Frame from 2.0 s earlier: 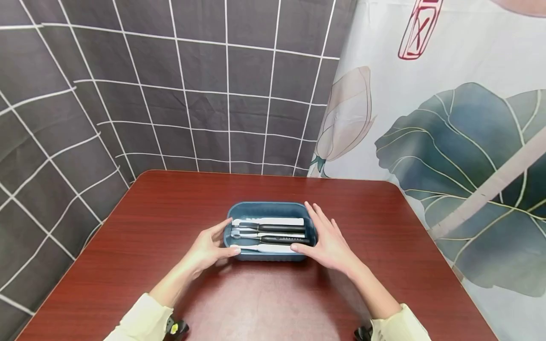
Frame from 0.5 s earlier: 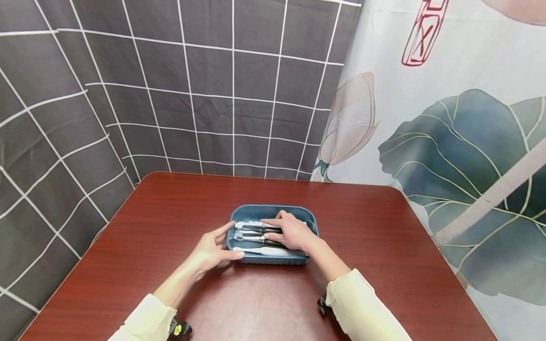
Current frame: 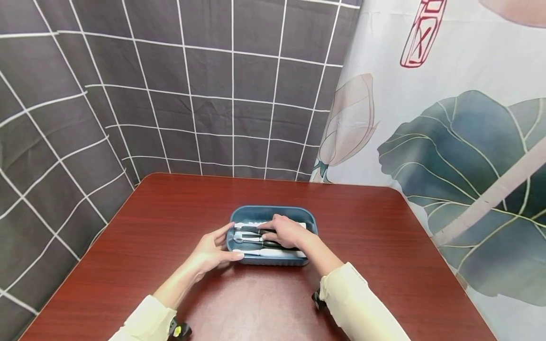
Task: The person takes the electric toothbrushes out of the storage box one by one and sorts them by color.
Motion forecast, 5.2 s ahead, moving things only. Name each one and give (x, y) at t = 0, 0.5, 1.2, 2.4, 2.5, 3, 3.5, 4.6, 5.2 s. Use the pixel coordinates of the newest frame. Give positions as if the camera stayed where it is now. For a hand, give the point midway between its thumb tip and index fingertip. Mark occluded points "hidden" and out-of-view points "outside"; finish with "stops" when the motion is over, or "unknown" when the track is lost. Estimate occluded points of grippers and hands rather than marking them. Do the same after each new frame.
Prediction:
black electric toothbrush with dark round head: (272, 231) (272, 228) (293, 206) (340, 185) (341, 185) (342, 187) stops
right hand: (262, 234) (265, 231) (289, 196) (347, 177) (347, 177) (347, 179) (346, 181) stops

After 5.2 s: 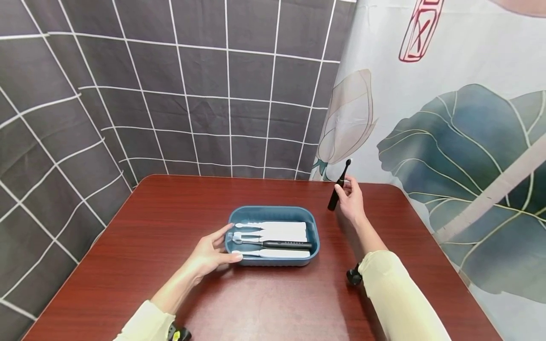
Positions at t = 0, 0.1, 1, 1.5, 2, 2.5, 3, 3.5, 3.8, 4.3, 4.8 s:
black electric toothbrush with pale bristles: (276, 243) (276, 243) (276, 243) (276, 243) (276, 243) (276, 243) (276, 243) (274, 243) (273, 243) (274, 234) (283, 225)
right hand: (343, 181) (343, 181) (348, 187) (302, 205) (277, 235) (269, 245) (267, 249) (265, 249) (265, 248) (271, 235) (280, 225)

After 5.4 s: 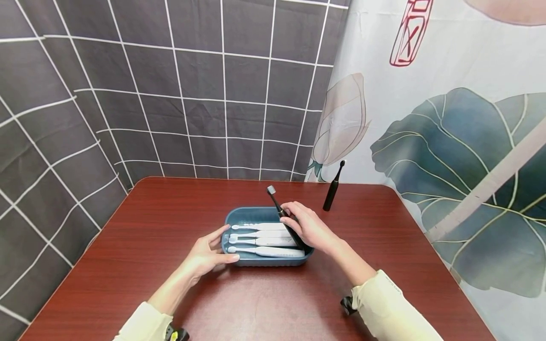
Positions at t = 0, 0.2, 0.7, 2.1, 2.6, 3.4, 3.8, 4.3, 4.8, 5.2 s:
black electric toothbrush with pale bristles: (288, 222) (290, 219) (299, 210) (350, 187) (355, 188) (353, 189) (351, 189) stops
right hand: (283, 217) (286, 214) (298, 204) (356, 181) (361, 182) (360, 181) (358, 182) (354, 183) stops

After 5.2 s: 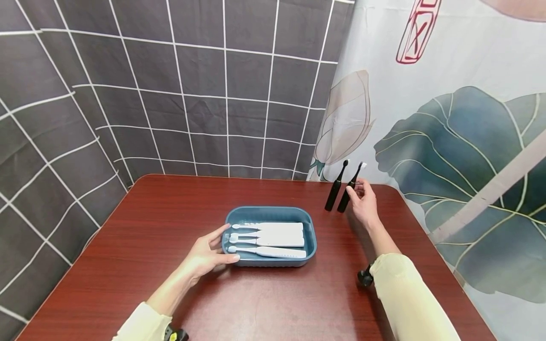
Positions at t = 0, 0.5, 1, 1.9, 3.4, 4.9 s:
white electric toothbrush with round head: (271, 225) (271, 225) (271, 225) (271, 225) (268, 227) (272, 214)
right hand: (355, 184) (358, 183) (355, 186) (273, 229) (261, 230) (267, 216)

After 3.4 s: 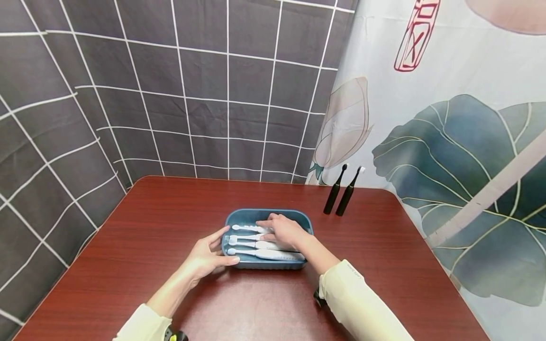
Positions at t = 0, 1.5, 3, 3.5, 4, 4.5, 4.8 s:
white electric toothbrush with round head: (268, 229) (272, 216) (353, 212) (352, 223) (351, 229) stops
right hand: (261, 232) (267, 218) (352, 208) (352, 215) (354, 225) (351, 228) (349, 229)

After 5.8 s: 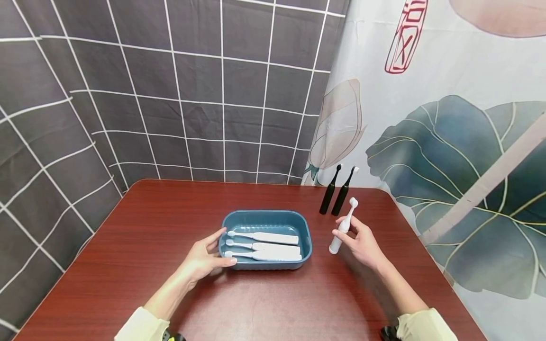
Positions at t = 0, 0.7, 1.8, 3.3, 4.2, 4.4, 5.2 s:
white electric toothbrush with oblong head: (266, 238) (266, 238) (266, 238) (265, 236) (266, 219) (272, 217) (300, 216)
right hand: (340, 228) (358, 236) (280, 225) (261, 237) (266, 221) (271, 219) (300, 219)

